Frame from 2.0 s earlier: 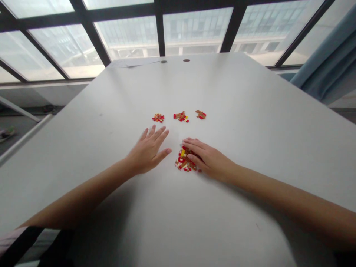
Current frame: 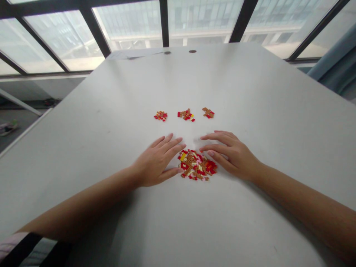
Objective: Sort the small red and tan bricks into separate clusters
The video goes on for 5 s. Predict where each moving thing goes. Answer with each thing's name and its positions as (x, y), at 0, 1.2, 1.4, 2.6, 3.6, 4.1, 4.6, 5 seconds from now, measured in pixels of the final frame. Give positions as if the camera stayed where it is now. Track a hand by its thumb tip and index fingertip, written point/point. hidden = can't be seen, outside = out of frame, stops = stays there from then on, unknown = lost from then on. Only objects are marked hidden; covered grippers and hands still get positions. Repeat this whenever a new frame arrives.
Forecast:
small dark red brick: hidden hidden hidden hidden (190, 155) (154, 130) (158, 120) (159, 120)
left hand: (183, 170)/(185, 147) (183, 170)/(185, 148) (183, 170)/(185, 147) (182, 166)/(185, 147) (187, 154)/(185, 154) (153, 131)/(151, 126) (155, 133)/(154, 122) (158, 135)/(156, 120)
right hand: (209, 151)/(200, 151) (208, 155)/(202, 154) (207, 154)/(203, 154) (212, 145)/(210, 144) (202, 157)/(195, 157) (211, 150)/(207, 149) (213, 148)/(208, 149) (214, 147)/(209, 148)

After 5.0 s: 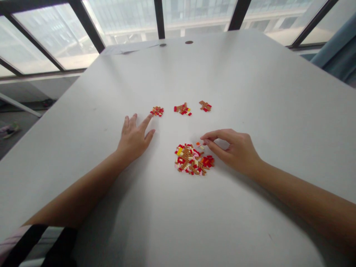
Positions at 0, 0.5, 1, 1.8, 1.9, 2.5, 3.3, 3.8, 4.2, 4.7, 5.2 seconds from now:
tiny pink brick: hidden hidden hidden hidden hidden hidden hidden hidden hidden (172, 155) (157, 133)
left hand: (152, 130)/(150, 115) (160, 140)/(161, 132) (168, 154)/(171, 136) (168, 154)/(171, 137) (168, 154)/(171, 137) (167, 154)/(171, 137) (168, 154)/(172, 137) (167, 153)/(176, 152) (168, 152)/(174, 151) (169, 154)/(172, 152) (154, 132)/(155, 133)
right hand: (206, 140)/(202, 142) (207, 142)/(199, 144) (203, 142)/(197, 145) (202, 148)/(193, 149) (201, 151)/(193, 153) (199, 154)/(192, 156) (198, 154)/(186, 150) stops

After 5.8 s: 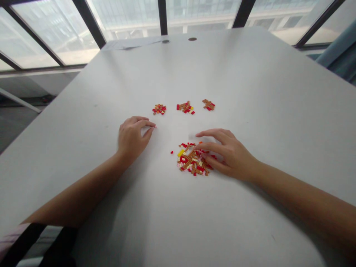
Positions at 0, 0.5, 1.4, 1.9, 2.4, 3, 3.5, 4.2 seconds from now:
left hand: (151, 128)/(154, 126) (154, 129)/(157, 126) (178, 162)/(181, 160) (178, 164)/(187, 155) (180, 171)/(187, 155) (180, 172)/(186, 155) (179, 171)/(185, 150) (179, 168)/(185, 148)
right hand: (204, 153)/(194, 149) (202, 152)/(191, 148) (202, 152)/(195, 151) (208, 147)/(199, 148) (202, 152)/(198, 153) (202, 153)/(200, 153) (207, 143)/(201, 143) (207, 143)/(201, 144)

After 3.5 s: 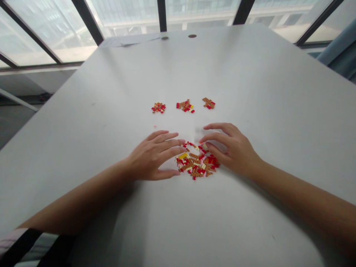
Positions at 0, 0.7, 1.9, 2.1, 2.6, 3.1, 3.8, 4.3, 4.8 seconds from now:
tiny reddish-brown brick: hidden hidden hidden hidden hidden hidden hidden (198, 157) (188, 159)
left hand: (179, 171)/(186, 150) (179, 168)/(186, 148) (178, 168)/(189, 147) (179, 168)/(189, 148) (178, 166)/(188, 146) (179, 167)/(186, 146) (177, 168)/(184, 147) (178, 160)/(181, 153) (188, 162)/(188, 161)
right hand: (207, 143)/(201, 143) (208, 143)/(202, 144) (218, 156)/(216, 158) (219, 158)/(216, 161) (214, 156)/(211, 158) (209, 164)/(208, 162) (208, 171)/(209, 171) (200, 156)/(202, 157) (192, 158)/(191, 161)

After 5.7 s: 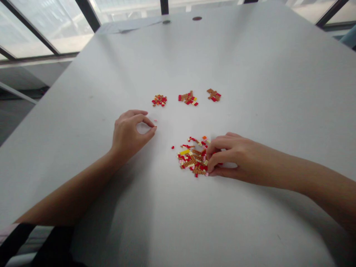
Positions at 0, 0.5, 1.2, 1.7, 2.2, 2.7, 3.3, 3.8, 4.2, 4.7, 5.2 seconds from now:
tiny reddish-brown brick: (156, 127) (153, 120) (154, 114) stops
tiny tan brick: hidden (204, 162) (194, 161) (165, 126) (152, 119) (151, 118) (149, 116) (149, 116) (149, 116) hidden hidden
tiny tan brick: hidden hidden hidden hidden hidden (204, 170) (198, 161) (193, 161) (187, 153) (153, 120) (155, 119)
left hand: (154, 126)/(152, 126) (152, 124)/(152, 122) (192, 161)/(191, 159) (162, 126)/(163, 127) (150, 118)/(150, 113) (159, 126)/(161, 122) (191, 161)/(190, 158) (190, 156)/(189, 159) (184, 150)/(182, 155) (150, 120)/(150, 119) (152, 123)/(155, 121)
right hand: (208, 169)/(208, 175) (206, 161)/(206, 164) (197, 161)/(197, 165) (201, 160)/(203, 166) (205, 166)/(208, 174) (206, 165)/(208, 173) (204, 156)/(207, 160) (202, 155)/(205, 162) (203, 154)/(207, 161) (206, 160)/(210, 167) (211, 164)/(215, 172)

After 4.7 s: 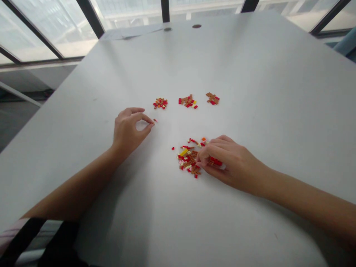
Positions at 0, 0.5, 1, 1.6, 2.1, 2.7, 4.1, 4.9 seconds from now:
tiny tan brick: hidden hidden hidden (193, 163) (186, 162) (169, 136) (157, 125) (153, 117)
left hand: (151, 123)/(150, 122) (153, 126)/(156, 124) (160, 129)/(161, 129) (178, 151)/(179, 151) (185, 158)/(186, 160) (166, 133)/(165, 134) (153, 124)/(150, 126) (185, 156)/(183, 154)
right hand: (200, 160)/(204, 167) (205, 164)/(208, 170) (204, 173)/(211, 180) (198, 158)/(206, 165) (195, 157)/(205, 167) (199, 172)/(206, 178) (202, 171)/(200, 177) (194, 158)/(201, 164)

